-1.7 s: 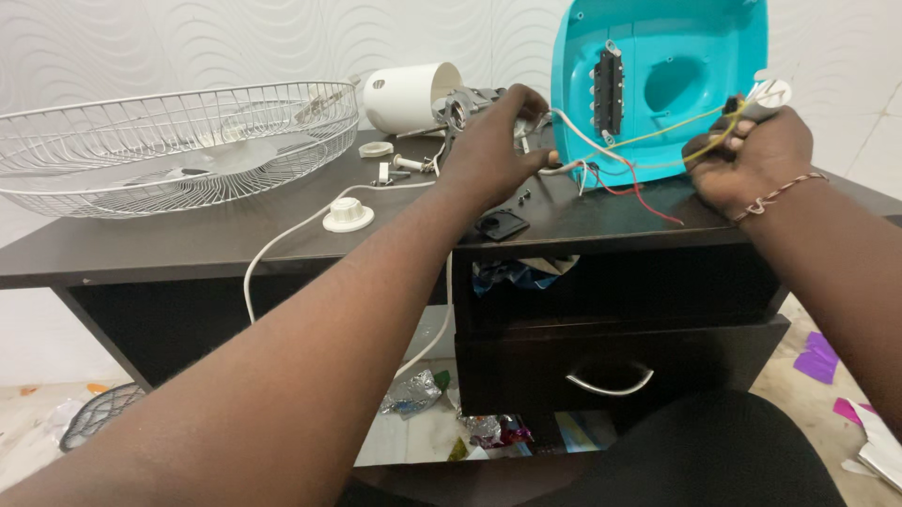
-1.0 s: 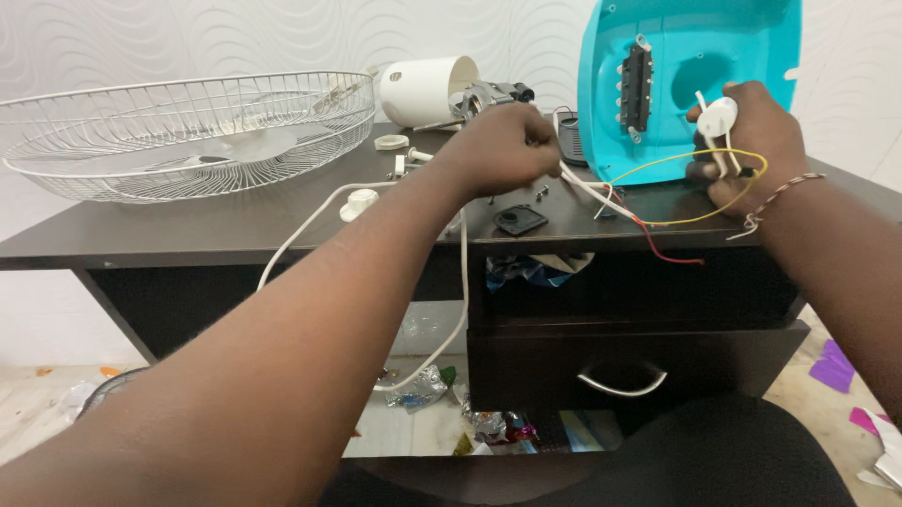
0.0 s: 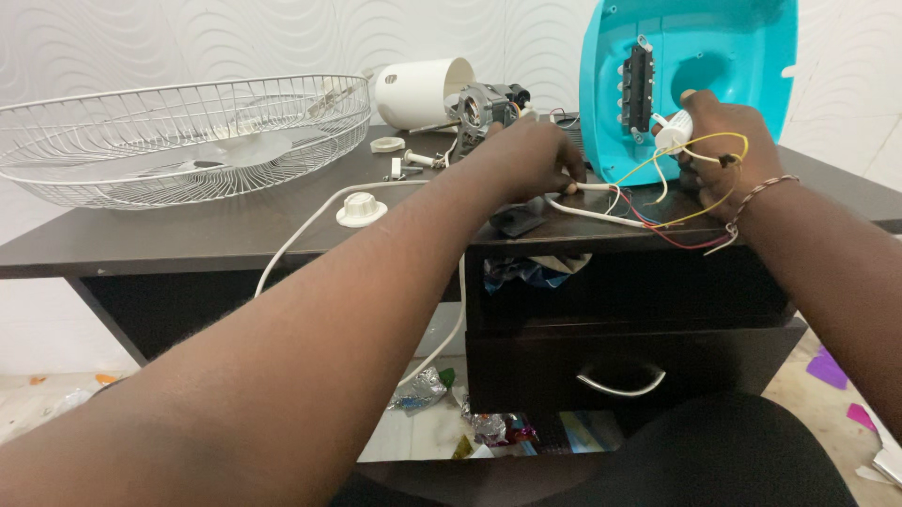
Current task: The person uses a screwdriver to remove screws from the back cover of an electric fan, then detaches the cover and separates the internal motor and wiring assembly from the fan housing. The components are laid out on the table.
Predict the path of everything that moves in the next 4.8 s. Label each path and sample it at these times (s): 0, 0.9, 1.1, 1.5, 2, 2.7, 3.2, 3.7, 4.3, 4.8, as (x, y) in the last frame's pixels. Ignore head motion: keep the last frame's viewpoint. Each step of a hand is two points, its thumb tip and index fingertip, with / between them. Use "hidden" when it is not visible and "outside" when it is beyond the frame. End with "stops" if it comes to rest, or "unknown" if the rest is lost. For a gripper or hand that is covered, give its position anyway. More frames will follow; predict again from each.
turquoise plastic fan base: (688, 82) (687, 83) (689, 83) (693, 80) (687, 79) (680, 88) (665, 85) stops
white cylindrical capacitor: (674, 134) (660, 153) (650, 163) (638, 175) stops
short white multi-wire cable: (585, 186) (581, 54) (595, 39) (632, 56) (737, 114) (713, 165) (749, 146) (702, 140) (705, 158) (692, 130)
left hand: (572, 196)/(579, 181) (599, 79)/(594, 13) (584, 54)/(598, 1) (628, 75)/(658, 34) (638, 160)/(653, 158) (587, 117)/(558, 108) (565, 115)/(542, 112) (561, 113)/(541, 109) stops
right hand: (688, 90)/(668, 127) (665, 136)/(666, 109) (663, 115)/(658, 131) (680, 105)/(661, 125) (745, 53)/(720, 63) (692, 97)/(689, 114) (715, 85)/(719, 107) (684, 76)/(678, 94) (700, 141)/(721, 139) (675, 90)/(691, 71)

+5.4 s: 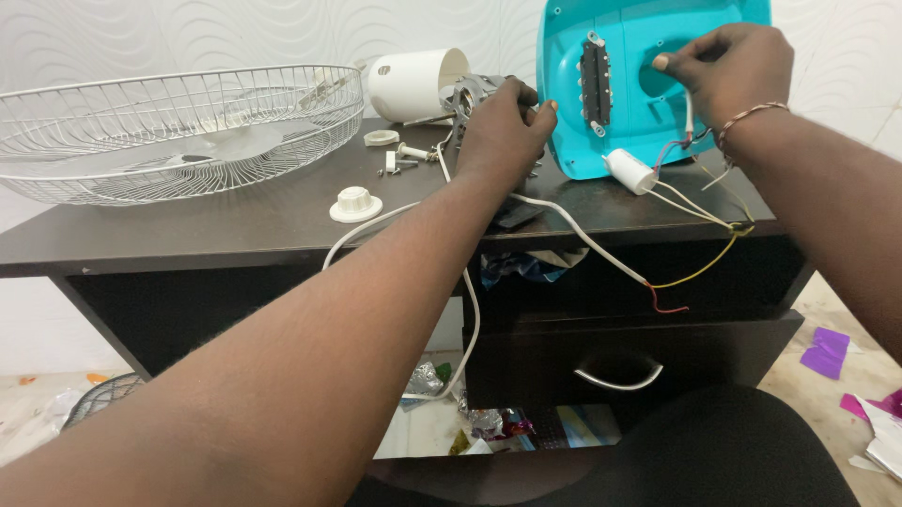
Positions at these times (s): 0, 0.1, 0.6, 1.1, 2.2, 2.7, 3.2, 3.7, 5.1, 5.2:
turquoise plastic fan base: (654, 77) (655, 78) (653, 77) (651, 75) (638, 78) (626, 77) (623, 74) stops
white cylindrical capacitor: (630, 172) (630, 172) (630, 172) (630, 141) (556, 175) stops
short white multi-wire cable: (689, 103) (684, 107) (675, 117) hidden (644, 106) (618, 125) (605, 131) (590, 129) stops
left hand: (552, 107)/(533, 104) (551, 106)/(532, 103) (553, 105)/(530, 101) (548, 105)/(526, 99) (533, 101)/(513, 97) (518, 104)/(500, 56) (506, 116)/(540, 58) stops
right hand: (662, 63)/(681, 65) (659, 70)/(676, 69) (656, 74)/(663, 96) (615, 154)/(632, 121) (634, 48)/(628, 46) (599, 77)/(600, 71) (591, 80)/(590, 73) (575, 79)/(575, 78) (570, 80)/(571, 71) (569, 80)/(572, 70)

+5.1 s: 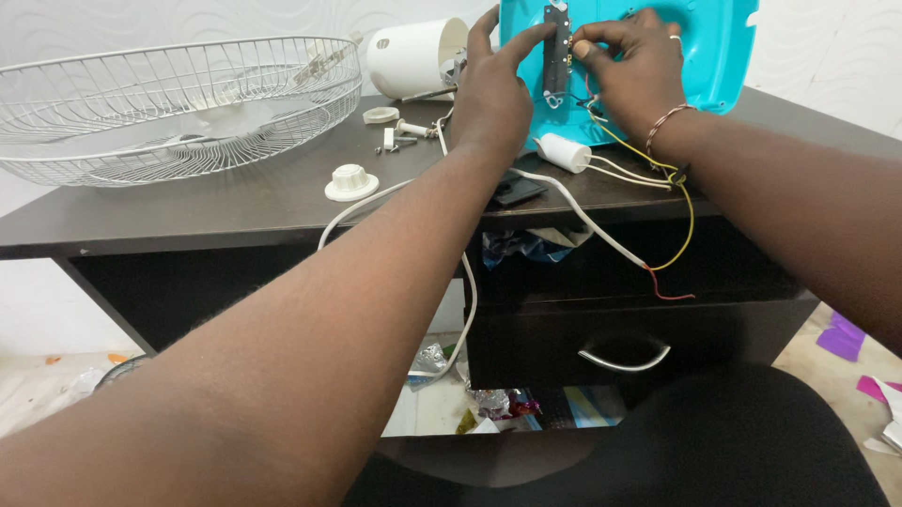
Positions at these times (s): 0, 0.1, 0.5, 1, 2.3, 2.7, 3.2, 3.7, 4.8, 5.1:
right hand: (577, 53)/(578, 42) (577, 52)/(579, 41) (577, 51)/(578, 45) (573, 55)/(576, 47) (573, 54)/(589, 3) (577, 54)/outside (574, 47)/(596, 0) (590, 40)/(600, 4) (568, 38)/(586, 8) (579, 54)/(598, 2)

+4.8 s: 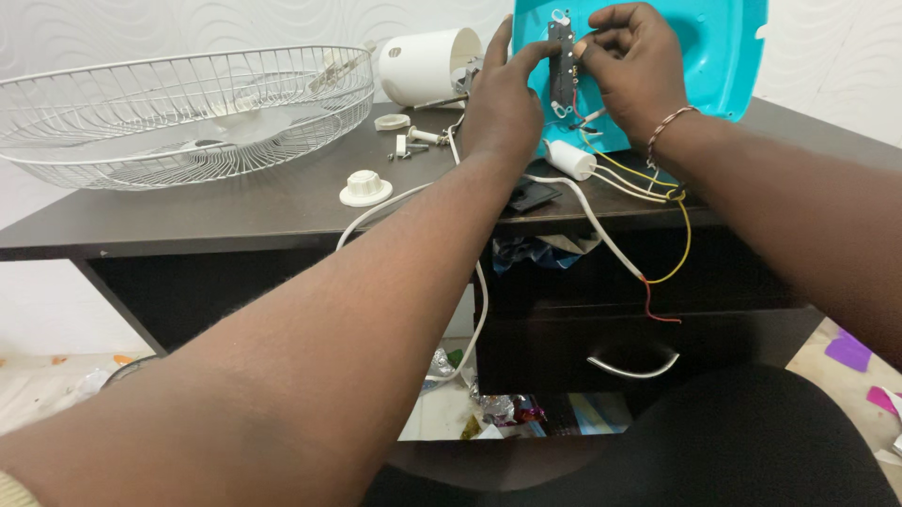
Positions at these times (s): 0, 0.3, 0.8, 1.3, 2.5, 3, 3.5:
left hand: (518, 101)/(555, 48) (516, 97)/(552, 48) (517, 98)/(552, 49) (517, 99)/(552, 50) (515, 96)/(550, 51) (513, 100)/(551, 51) (566, 88)/(559, 59)
right hand: (577, 49)/(596, 21) (588, 66)/(607, 15) (573, 83)/(579, 71) (575, 80)/(581, 78) (570, 86)/(580, 82) (583, 70)/(587, 66) (585, 63)/(591, 62)

